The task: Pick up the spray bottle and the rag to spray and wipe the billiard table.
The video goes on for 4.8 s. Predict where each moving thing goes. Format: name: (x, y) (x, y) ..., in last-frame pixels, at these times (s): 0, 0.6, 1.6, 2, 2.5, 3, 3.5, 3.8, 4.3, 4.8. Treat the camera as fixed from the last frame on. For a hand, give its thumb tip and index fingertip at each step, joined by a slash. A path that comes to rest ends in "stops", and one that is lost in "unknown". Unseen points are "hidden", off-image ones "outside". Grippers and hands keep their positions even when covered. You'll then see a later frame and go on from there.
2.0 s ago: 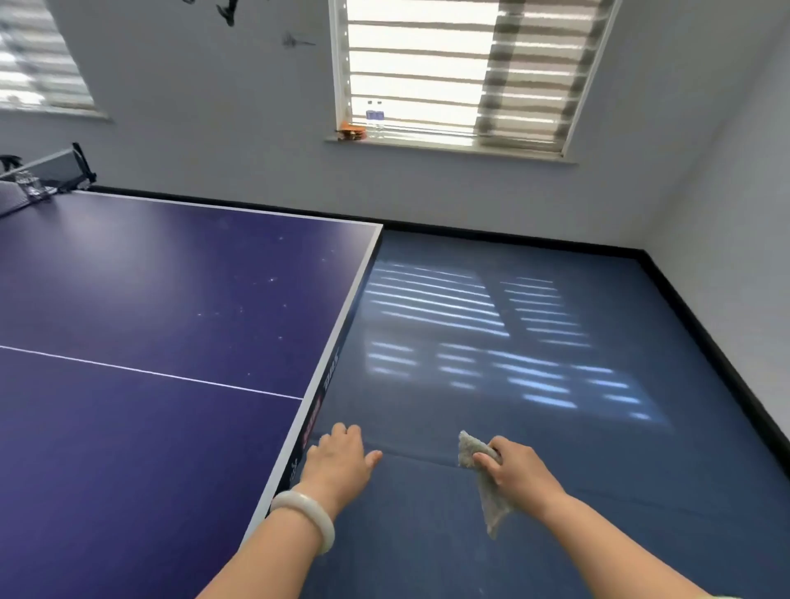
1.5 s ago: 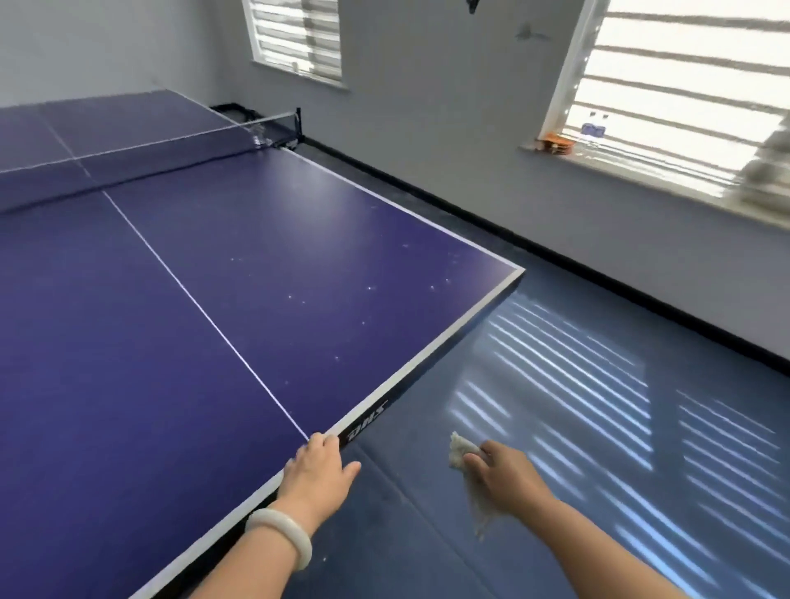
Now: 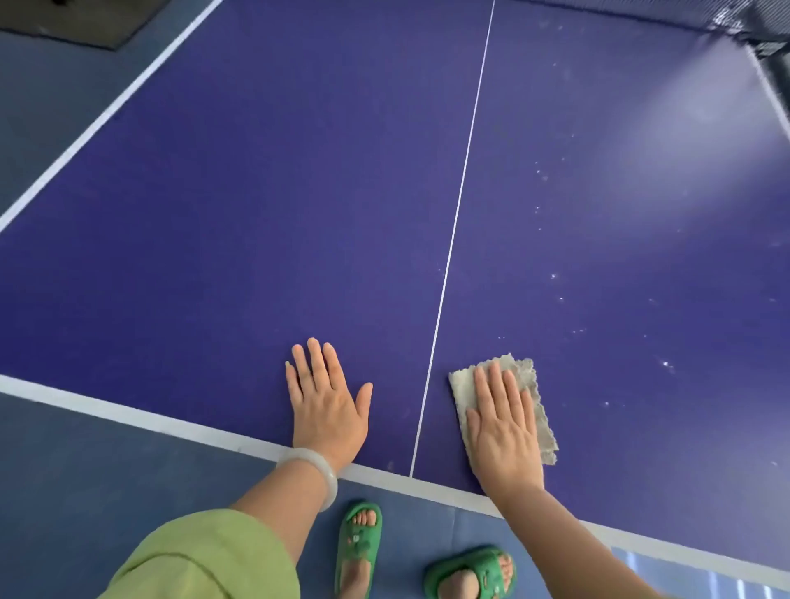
light grey rag: (504, 413) (466, 342) (409, 419) (456, 438) (484, 441) (610, 464) (601, 374) (486, 334) (576, 323) (667, 382)
left hand: (366, 381)/(323, 346) (362, 380)/(323, 351) (349, 380)/(324, 347) (348, 388)/(323, 350) (347, 393)/(321, 355) (459, 384)/(419, 350) (456, 383)/(417, 357) stops
right hand: (477, 406)/(484, 372) (439, 329)/(458, 297) (379, 410)/(397, 374) (426, 419)/(452, 385) (457, 422)/(479, 387) (583, 440)/(599, 408) (576, 362)/(580, 330) (462, 341)/(452, 309) (554, 309)/(573, 283) (642, 359)/(669, 339)

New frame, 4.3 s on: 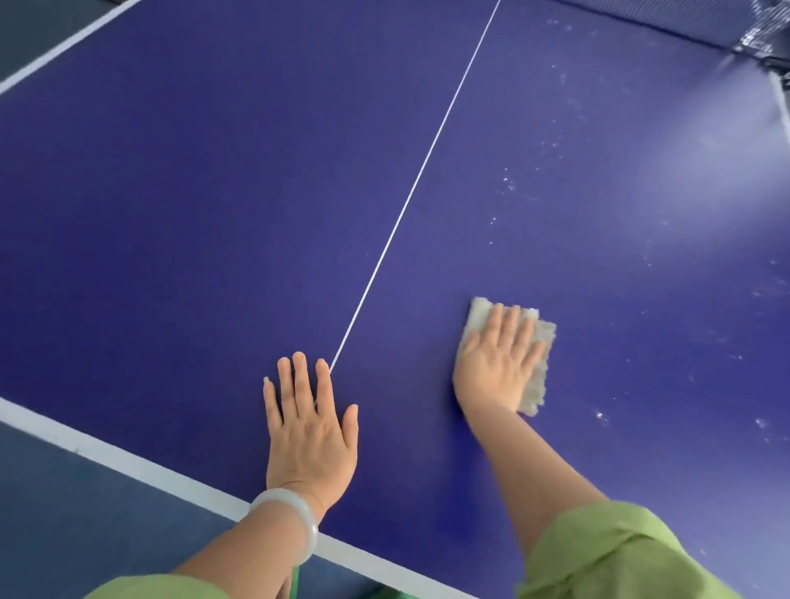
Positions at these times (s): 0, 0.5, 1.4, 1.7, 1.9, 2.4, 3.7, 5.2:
light grey rag: (506, 354) (596, 437) (549, 551) (586, 573) outside outside (674, 454) (636, 433)
left hand: (349, 406)/(316, 369) (348, 411)/(315, 372) (344, 413)/(316, 365) (493, 456)/(474, 400) (548, 471)/(506, 414) (533, 474)/(492, 423) (540, 472)/(498, 421) (542, 468)/(497, 421)
right hand: (485, 335)/(511, 308) (573, 406)/(609, 387) (517, 531)/(533, 487) (558, 542)/(581, 500) (607, 592)/(616, 538) outside/(651, 551) (648, 438)/(653, 400) (609, 421)/(622, 380)

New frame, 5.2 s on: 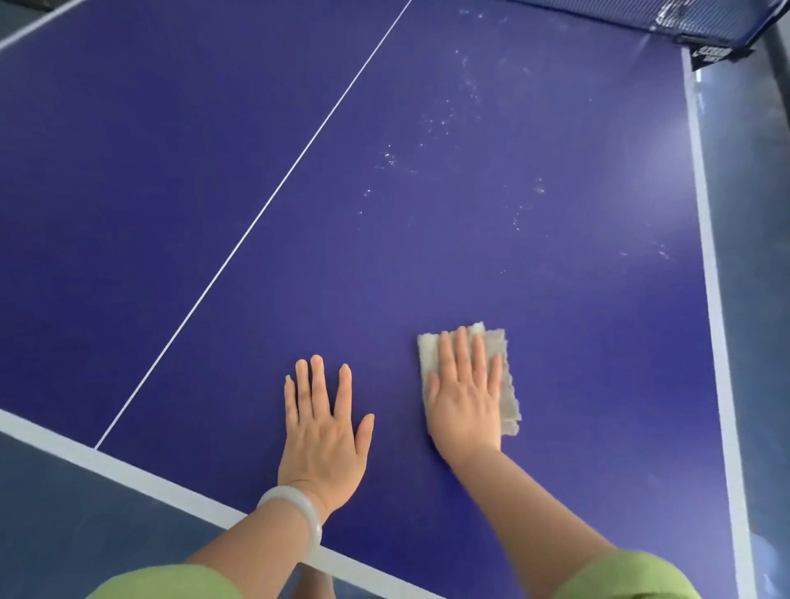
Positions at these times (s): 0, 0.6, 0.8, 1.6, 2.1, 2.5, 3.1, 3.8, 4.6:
light grey rag: (468, 380) (480, 456) (603, 459) (689, 453) (714, 439) (723, 580) (722, 542) (724, 531) (698, 395)
left hand: (365, 412)/(338, 373) (365, 413)/(339, 370) (365, 410)/(336, 370) (484, 407)/(444, 365) (478, 403)/(441, 366) (474, 404)/(441, 366) (475, 406)/(441, 366) (473, 409)/(439, 371) (594, 461)/(538, 438)
right hand: (443, 370)/(460, 332) (448, 465)/(445, 419) (574, 437)/(595, 402) (661, 427)/(681, 396) (688, 422)/(693, 387) (686, 567)/(669, 518) (694, 533)/(695, 485) (704, 522)/(689, 477) (676, 403)/(649, 361)

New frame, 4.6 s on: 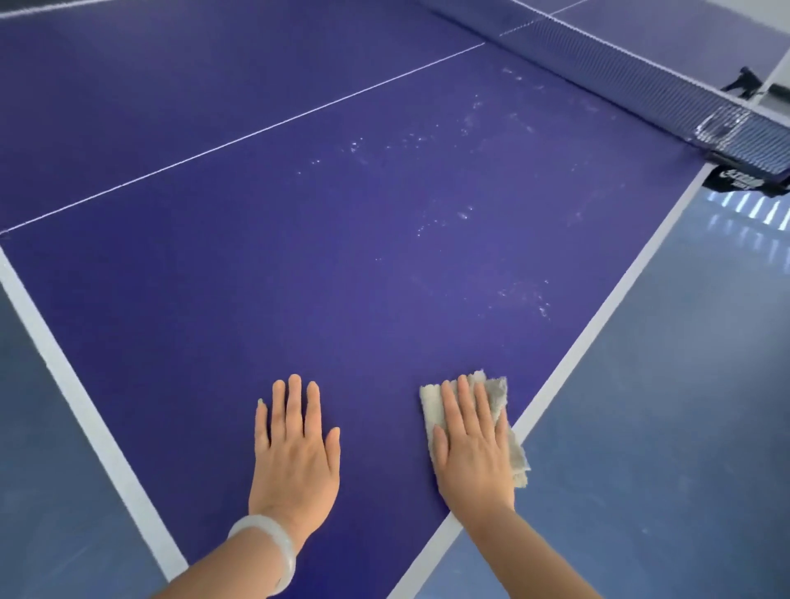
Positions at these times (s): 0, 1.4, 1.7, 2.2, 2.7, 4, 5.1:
light grey rag: (473, 431) (546, 283) (448, 316) (454, 278) (512, 231) (562, 298) (592, 259)
left hand: (330, 429)/(306, 393) (392, 368)/(341, 372) (389, 367)/(340, 370) (389, 367)/(341, 372) (388, 367)/(340, 369) (388, 370)/(340, 367) (481, 284)/(434, 285)
right hand: (444, 424)/(452, 384) (521, 279)/(515, 260) (431, 336)/(414, 307) (430, 283)/(434, 260) (491, 227)/(503, 210) (543, 302)/(533, 278) (581, 270)/(562, 248)

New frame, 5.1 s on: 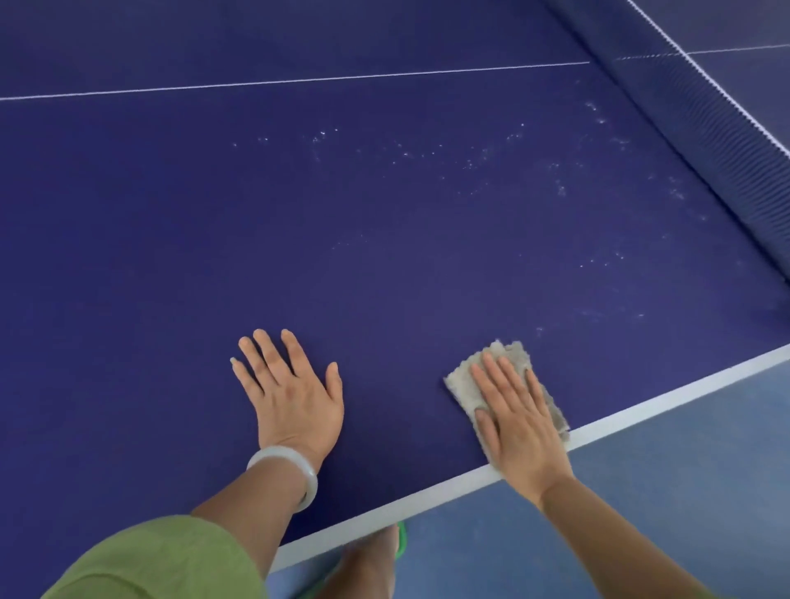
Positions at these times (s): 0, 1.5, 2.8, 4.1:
light grey rag: (507, 400) (521, 326) (542, 261) (586, 362)
left hand: (329, 365)/(281, 338) (376, 348)/(325, 339) (373, 351)/(325, 339) (487, 349)/(448, 323)
right hand: (483, 407)/(481, 365) (495, 327)/(499, 291) (521, 249)/(538, 226) (561, 367)/(559, 329)

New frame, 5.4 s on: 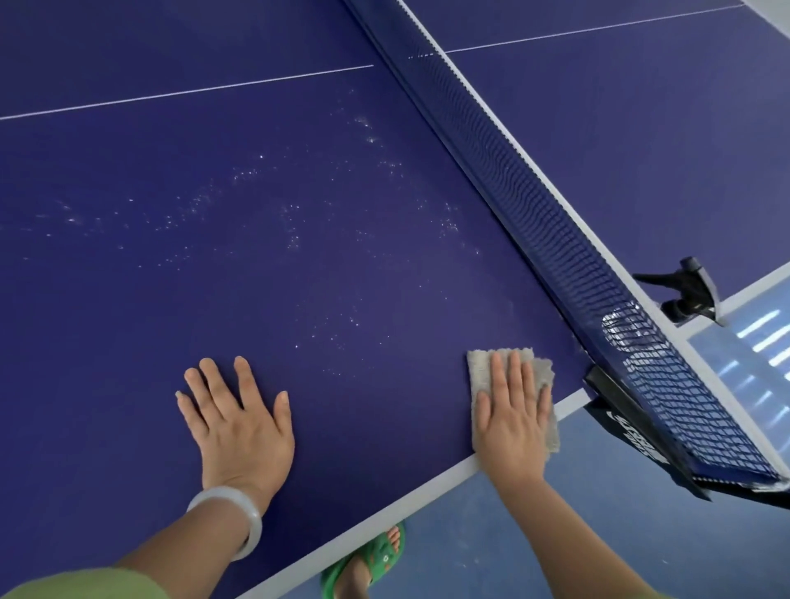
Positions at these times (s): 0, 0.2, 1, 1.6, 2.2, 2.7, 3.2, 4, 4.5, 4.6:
light grey rag: (513, 401) (542, 381) (554, 354) (533, 321) (547, 351) (546, 371) (541, 396) (472, 379) (390, 362) (414, 359)
right hand: (487, 393)/(502, 356) (517, 371)/(538, 339) (528, 339)/(552, 313) (509, 307)/(528, 282) (522, 337)/(555, 317) (519, 354)/(555, 336) (518, 379)/(550, 363) (446, 376)/(450, 336) (363, 357)/(378, 315) (387, 355)/(401, 315)

